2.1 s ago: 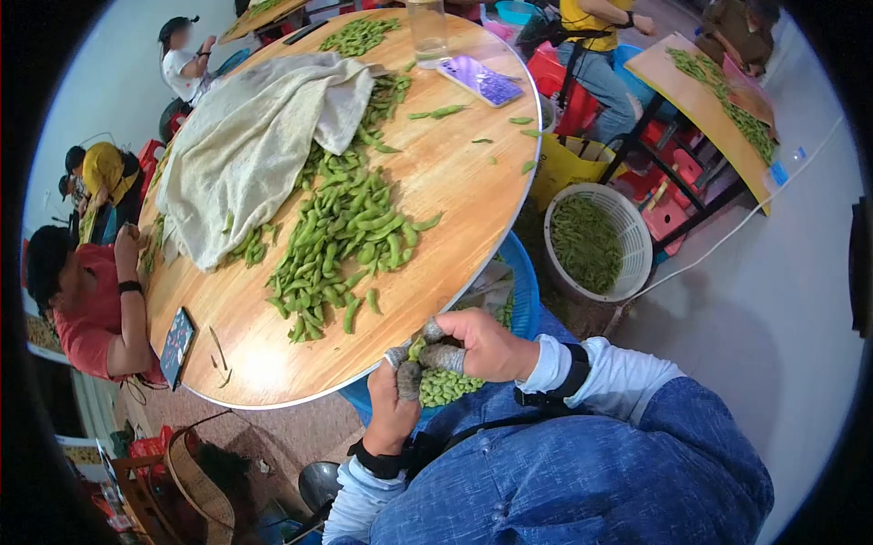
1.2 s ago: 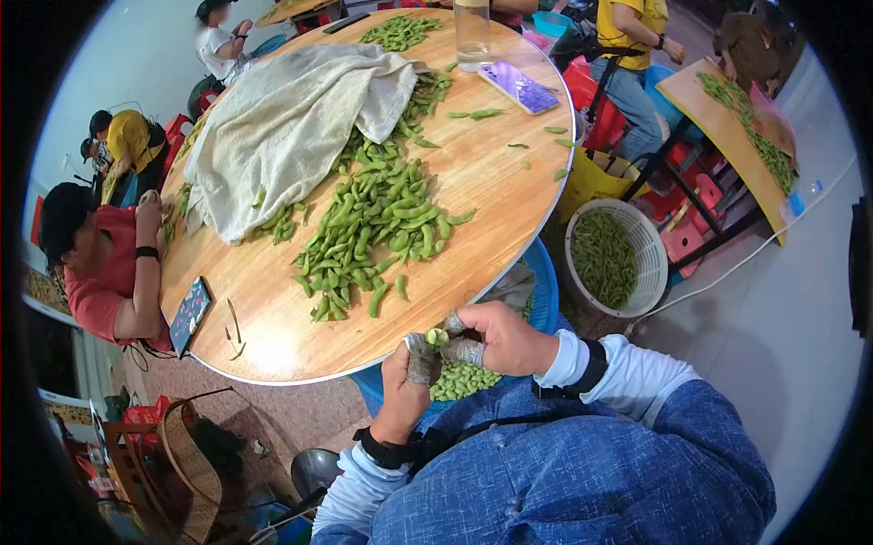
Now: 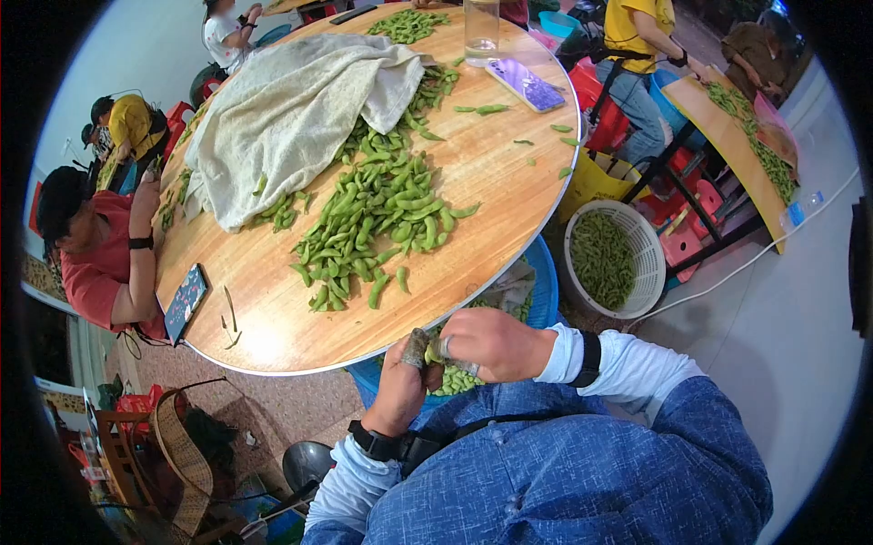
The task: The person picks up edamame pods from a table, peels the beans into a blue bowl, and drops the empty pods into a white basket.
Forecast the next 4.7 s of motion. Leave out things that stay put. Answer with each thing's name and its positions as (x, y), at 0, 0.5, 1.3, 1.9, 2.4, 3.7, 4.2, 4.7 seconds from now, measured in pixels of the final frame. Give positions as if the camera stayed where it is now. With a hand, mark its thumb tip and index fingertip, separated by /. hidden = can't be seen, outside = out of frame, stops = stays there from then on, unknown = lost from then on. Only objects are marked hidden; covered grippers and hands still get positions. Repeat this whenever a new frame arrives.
green edamame pod: (378, 290) (378, 290) (377, 276) (427, 310) (429, 314) (434, 329) (449, 351) (452, 362)
pale pink pouch: hidden hidden hidden hidden (456, 397) (548, 239) (492, 173) hidden
left hand: (423, 338)/(438, 338) (439, 352)/(448, 341) (372, 302)/(369, 288) (417, 322)/(417, 311) (420, 327)/(421, 317) (427, 333)/(437, 341) (455, 357)/(464, 356) (441, 373)/(457, 365)
right hand: (463, 356)/(458, 347) (457, 354)/(451, 347) (491, 296)/(483, 286) (446, 313)/(435, 320) (440, 320)/(429, 319) (446, 334)/(433, 331) (473, 352)/(471, 347) (483, 364)/(479, 359)

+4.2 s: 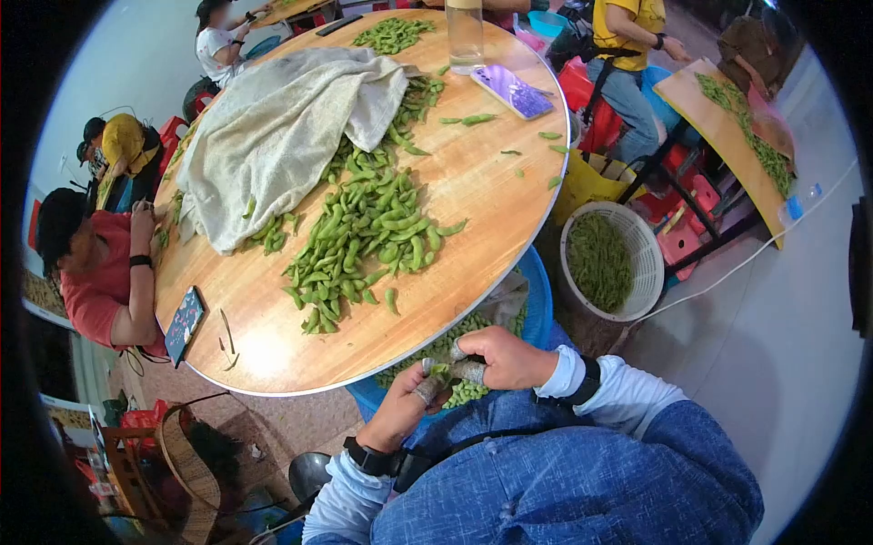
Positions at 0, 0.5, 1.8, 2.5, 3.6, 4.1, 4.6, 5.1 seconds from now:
pale pink pouch: (472, 195) hidden hidden hidden hidden (512, 87) stops
left hand: (445, 376)/(454, 375) (436, 388)/(452, 380) (460, 362)/(446, 321) (449, 356)/(432, 329) (449, 386)/(446, 373) (427, 270)/(421, 249) (398, 269)/(417, 250) (406, 304)/(402, 284)
right hand: (463, 371)/(461, 366) (476, 379)/(472, 374) (490, 351)/(501, 339) (643, 216)/(627, 216) (556, 110)/(551, 125) (519, 297)/(505, 293) (515, 285)/(505, 282) (443, 305)/(428, 282)

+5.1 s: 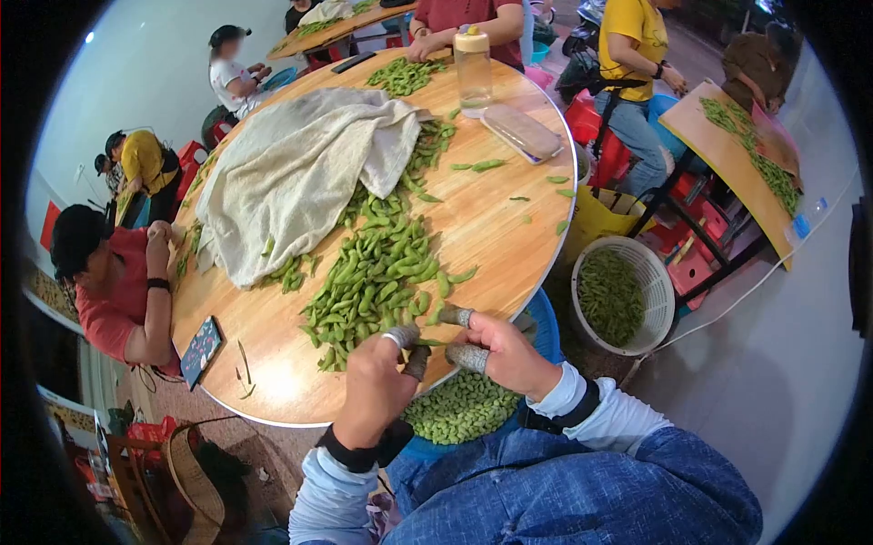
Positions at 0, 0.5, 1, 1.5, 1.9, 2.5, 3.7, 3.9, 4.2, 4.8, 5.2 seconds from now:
green edamame pod: (428, 342) (438, 383) (441, 370) (447, 375) (442, 377) (431, 372) (439, 373) (449, 366) (449, 361) (450, 364) (457, 377)
left hand: (417, 349)/(413, 331) (432, 397)/(437, 389) (434, 405)/(429, 380) (432, 408)/(432, 385) (441, 396)/(437, 390) (433, 383)/(428, 384) (418, 381)/(422, 366) (437, 387)/(443, 379) (446, 389)/(445, 374) (447, 393)/(444, 382) (449, 381)/(463, 385)
right hand: (451, 351)/(438, 329) (451, 377)/(434, 365) (452, 384)/(441, 382) (457, 378)/(444, 374) (451, 382)/(437, 378) (441, 381)/(431, 379) (449, 374)/(448, 375) (457, 364)/(455, 371) (457, 362)/(454, 371) (458, 378)/(450, 378) (472, 381)/(467, 373)

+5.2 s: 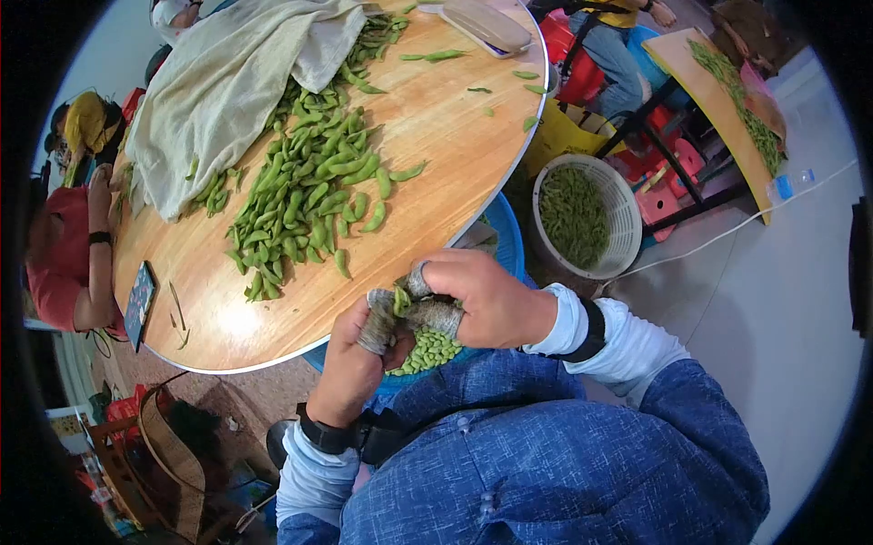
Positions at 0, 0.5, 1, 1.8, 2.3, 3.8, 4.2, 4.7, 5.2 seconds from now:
green edamame pod: (401, 298) (439, 318) hidden hidden hidden hidden hidden hidden hidden
green edamame pod: (375, 217) (375, 217) (375, 217) (390, 252) (400, 275) (420, 289) (414, 285) (416, 287) (396, 295)
left hand: (390, 305)/(409, 309) (440, 334)/(447, 329) (409, 355)/(411, 333) (382, 222)/(390, 197) (393, 295)/(379, 264) (401, 311)/(403, 289) (399, 305)/(396, 284) (411, 310)/(404, 296) (402, 306)/(391, 300)
right hand: (420, 304)/(414, 293) (470, 330)/(470, 322) (533, 283)/(528, 276) (574, 231)/(577, 226) (415, 285)/(397, 272) (423, 293)/(414, 295) (424, 284)/(412, 282) (418, 292)/(403, 289) (408, 297)/(392, 291)

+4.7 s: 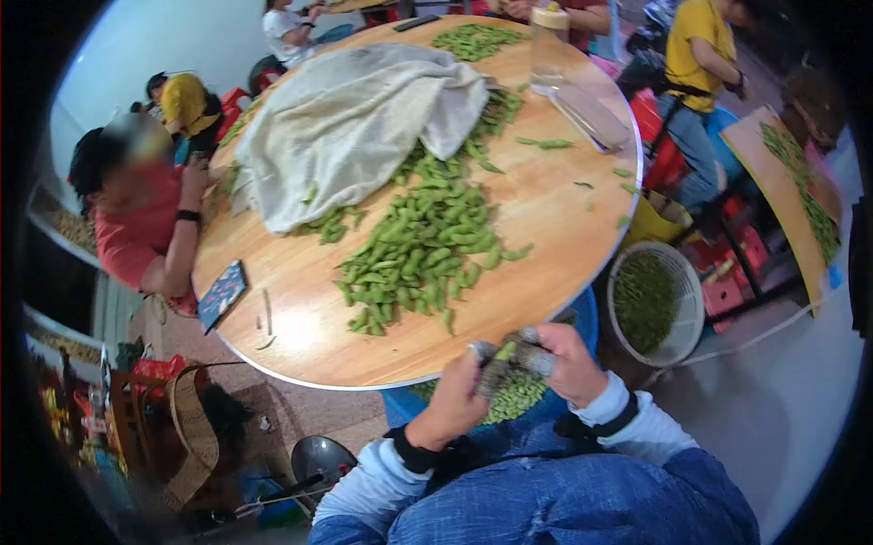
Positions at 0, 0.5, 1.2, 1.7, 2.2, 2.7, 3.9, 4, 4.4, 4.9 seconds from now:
green edamame pod: (506, 352) (485, 356) (486, 359) (482, 375) hidden hidden hidden hidden hidden hidden
green edamame pod: (447, 320) (447, 320) (447, 320) (447, 320) (450, 326) (456, 335) (496, 358) (497, 358) (498, 355) (500, 362)
left hand: (503, 371)/(500, 358) (498, 366)/(490, 360) (496, 368)/(497, 374) (485, 384)/(498, 369) (437, 329)/(452, 310) (428, 337)/(433, 316) (488, 372)/(483, 370) (490, 372)/(484, 370) (496, 379)/(492, 366) (497, 371)/(497, 368)
right hand: (515, 357)/(503, 353) (509, 361)/(497, 353) (509, 371)/(508, 365) (515, 377)/(511, 369) (596, 336)/(592, 320) (525, 343)/(516, 325) (509, 367)/(498, 366) (508, 370)/(494, 363) (507, 363)/(495, 355) (513, 370)/(505, 361)

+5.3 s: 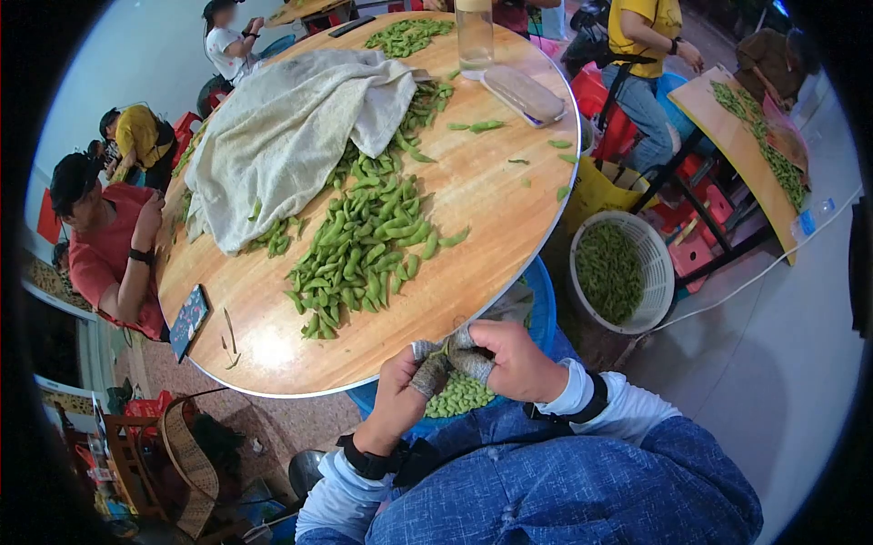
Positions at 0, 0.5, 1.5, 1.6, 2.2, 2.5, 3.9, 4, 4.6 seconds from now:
green edamame pod: (431, 245) (431, 245) (437, 336) (433, 331) (443, 343) (449, 339) (437, 358) (441, 357) hidden
left hand: (445, 361)/(449, 358) (434, 304)/(433, 299) (440, 353)/(438, 332) (438, 353)/(431, 331) (426, 370)/(433, 342) (426, 368)/(431, 347) (431, 374)/(447, 358) (431, 376)/(451, 358) (464, 277)/(452, 254)
right hand: (462, 363)/(454, 351) (603, 283)/(602, 268) (458, 323)/(447, 328) (460, 317)/(447, 319) (463, 338)/(453, 343) (455, 339)/(446, 341) (453, 372)/(443, 360) (461, 372)/(454, 364) (574, 282)/(572, 265)

